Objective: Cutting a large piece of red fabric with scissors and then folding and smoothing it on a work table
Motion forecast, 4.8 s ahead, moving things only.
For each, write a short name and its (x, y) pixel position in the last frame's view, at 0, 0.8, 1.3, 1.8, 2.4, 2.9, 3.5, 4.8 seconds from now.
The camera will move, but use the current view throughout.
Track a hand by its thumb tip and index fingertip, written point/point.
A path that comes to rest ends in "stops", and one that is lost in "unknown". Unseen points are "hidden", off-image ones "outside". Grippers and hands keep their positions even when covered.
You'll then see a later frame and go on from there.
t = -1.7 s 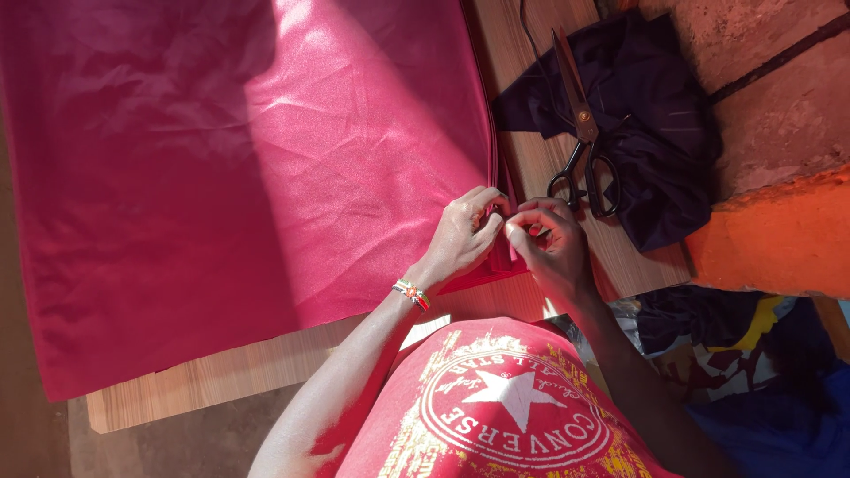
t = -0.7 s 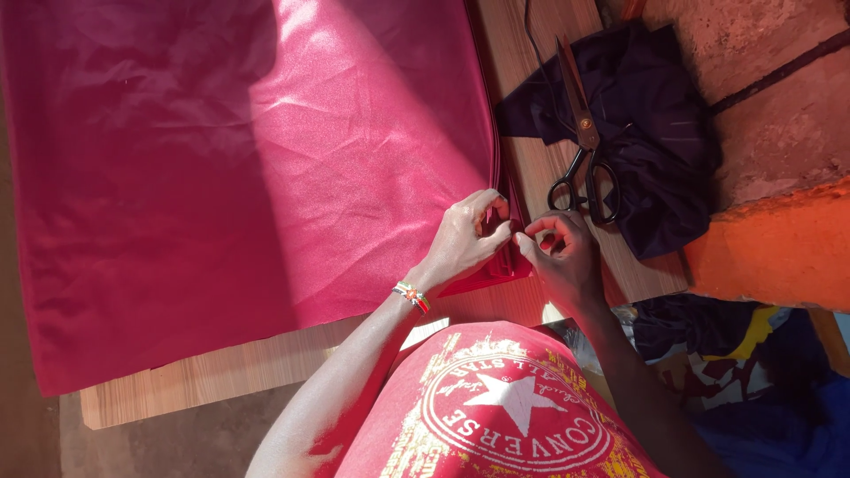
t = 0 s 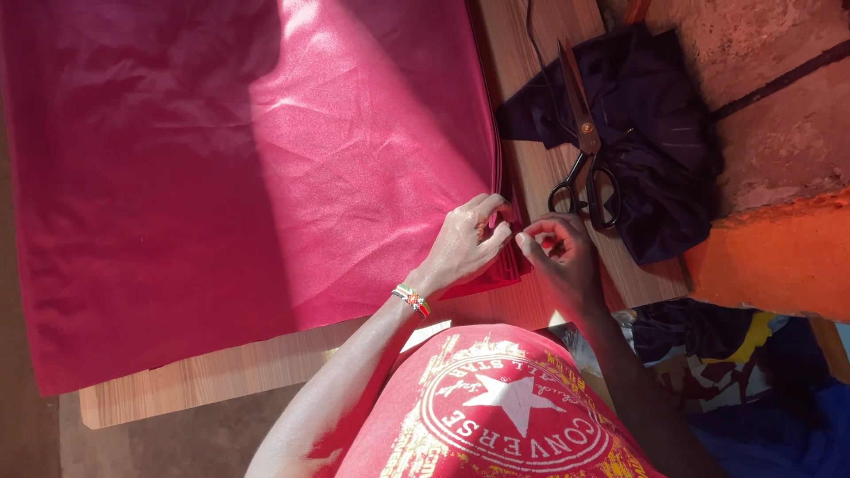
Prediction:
left hand: (506, 225)/(510, 218) (507, 232)/(520, 208) (512, 231)/(517, 213) (512, 232)/(513, 215) (513, 234)/(510, 218) (516, 232)/(512, 221) (516, 234)/(513, 224) (507, 235)/(523, 198)
right hand: (522, 240)/(528, 238) (519, 253)/(527, 247) (524, 253)/(532, 246) (526, 257)/(533, 250) (529, 259)/(534, 251) (530, 253)/(532, 247) (530, 255)/(531, 249) (523, 268)/(530, 262)

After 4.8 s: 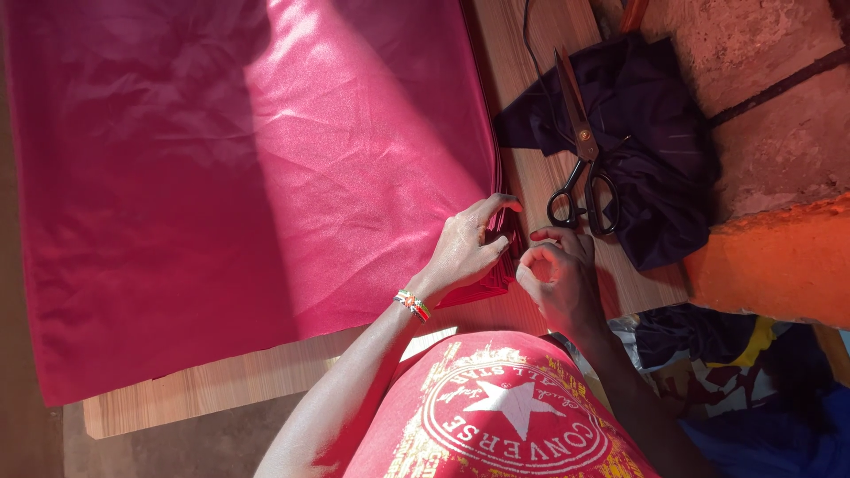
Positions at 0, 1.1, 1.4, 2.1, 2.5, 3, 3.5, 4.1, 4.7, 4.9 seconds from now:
left hand: (505, 240)/(521, 203) (514, 246)/(519, 226) (521, 241)/(513, 232) (515, 243)/(520, 219) (516, 245)/(516, 231) (518, 244)/(516, 222) (522, 244)/(511, 232) (521, 244)/(515, 229) (518, 245)/(518, 213) (517, 246)/(519, 216)

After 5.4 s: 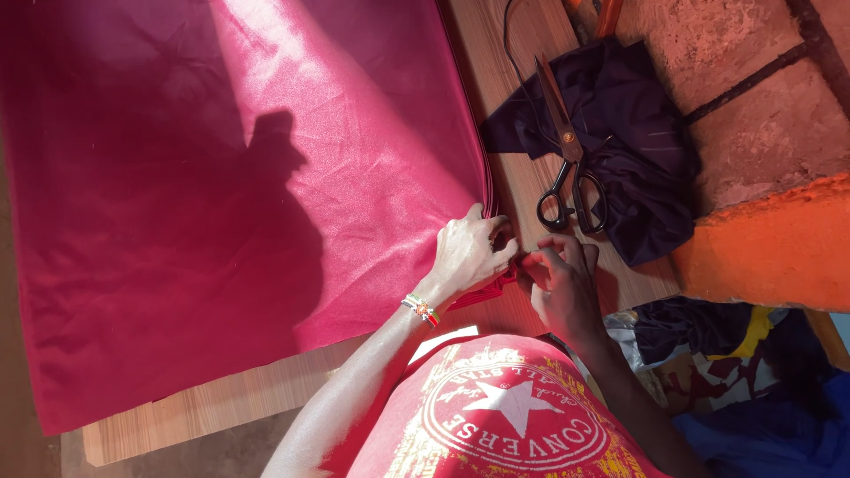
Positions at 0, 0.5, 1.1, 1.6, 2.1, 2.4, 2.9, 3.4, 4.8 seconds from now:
stack of folded red fabric: (246, 181) (244, 178) (248, 172) (247, 182) (252, 180) (244, 181) (247, 185) (248, 190) (279, 196)
left hand: (511, 247)/(506, 232) (513, 245)/(503, 237) (509, 253)/(510, 230) (512, 252)/(504, 232) (506, 259)/(509, 228) (513, 229)/(502, 200) (502, 253)/(495, 236) (498, 261)/(492, 233) (391, 196)/(333, 163)
right hand: (532, 279)/(529, 264) (537, 281)/(534, 265) (521, 278)/(525, 267) (535, 284)/(533, 271) (528, 282)/(524, 269) (534, 281)/(531, 269) (528, 279)/(530, 268) (472, 214)/(463, 198) (429, 186)/(440, 134)

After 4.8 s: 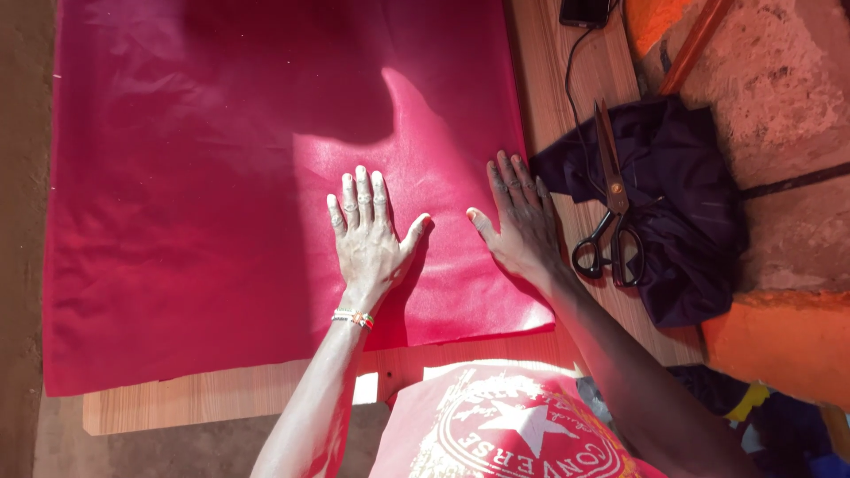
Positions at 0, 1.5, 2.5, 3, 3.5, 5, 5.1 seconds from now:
left hand: (430, 219)/(378, 176) (432, 219)/(379, 178) (270, 250)/(220, 231) (108, 322)/(74, 312) (79, 322)/(80, 309) outside outside
right hand: (469, 215)/(489, 166) (470, 278)/(498, 220) (468, 279)/(498, 221) (462, 280)/(483, 234) (290, 261)/(295, 221) (31, 396)/(84, 344) outside/(35, 363)

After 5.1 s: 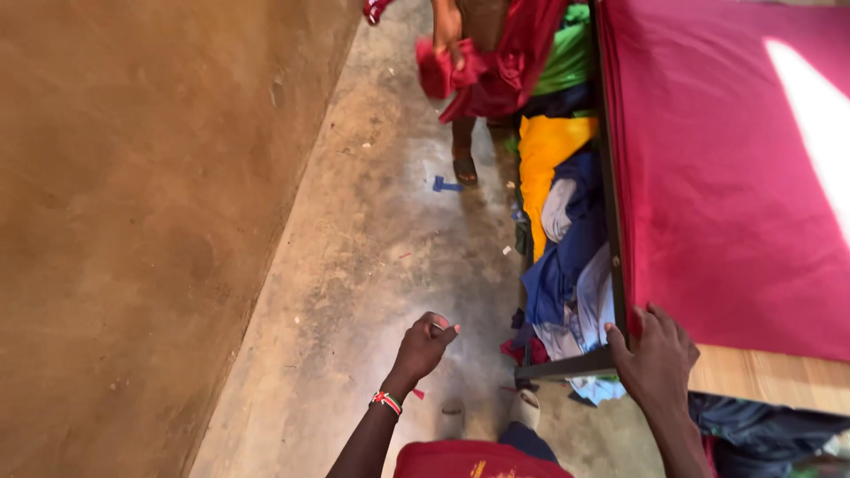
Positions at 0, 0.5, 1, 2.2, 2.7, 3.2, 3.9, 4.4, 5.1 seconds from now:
long red fabric sheet: (491, 73) (453, 210) (473, 225) (541, 316) (494, 339) (417, 339) (460, 307) (418, 302) (438, 336)
left hand: (457, 327)/(445, 333) (335, 249)/(369, 221) (457, 365)/(453, 368) outside/(516, 464) outside outside outside outside outside
right hand: (611, 327)/(634, 310) (436, 252)/(426, 237) (484, 278)/(453, 284) (585, 372)/(577, 381) (529, 351)/(518, 370) (423, 415)/(423, 414) (471, 349)/(468, 348) (388, 470)/(415, 449) (464, 465)/(459, 469)

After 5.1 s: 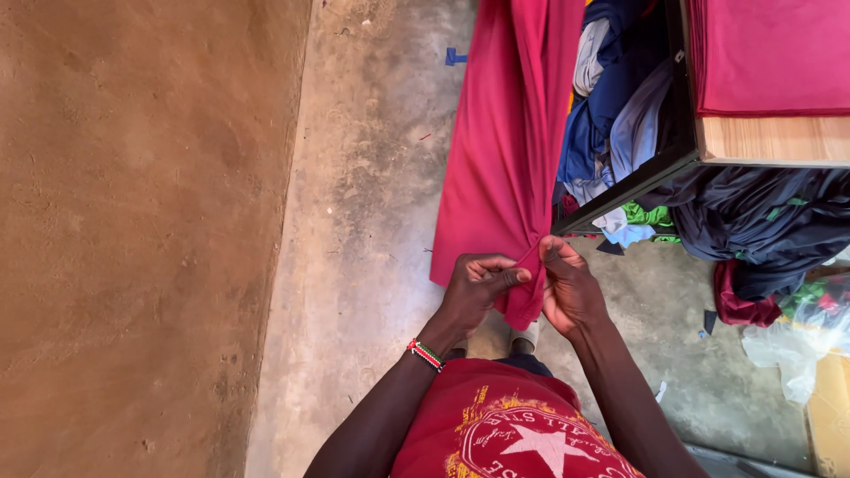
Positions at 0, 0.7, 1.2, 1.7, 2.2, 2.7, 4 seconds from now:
long red fabric sheet: (507, 139) (536, 114) (527, 141) (505, 131) (500, 138) (474, 149) (492, 132)
left hand: (532, 273)/(528, 273) (526, 248)/(517, 247) (300, 215)/(306, 226) (490, 235)/(473, 235) (510, 248)/(504, 245) (508, 251)/(508, 253) (505, 220)/(508, 232)
right hand: (546, 243)/(541, 249) (550, 230)/(544, 232) (779, 211)/(780, 234) (546, 232)/(560, 226) (520, 256)/(534, 253) (503, 276)/(514, 266) (564, 274)/(564, 259)

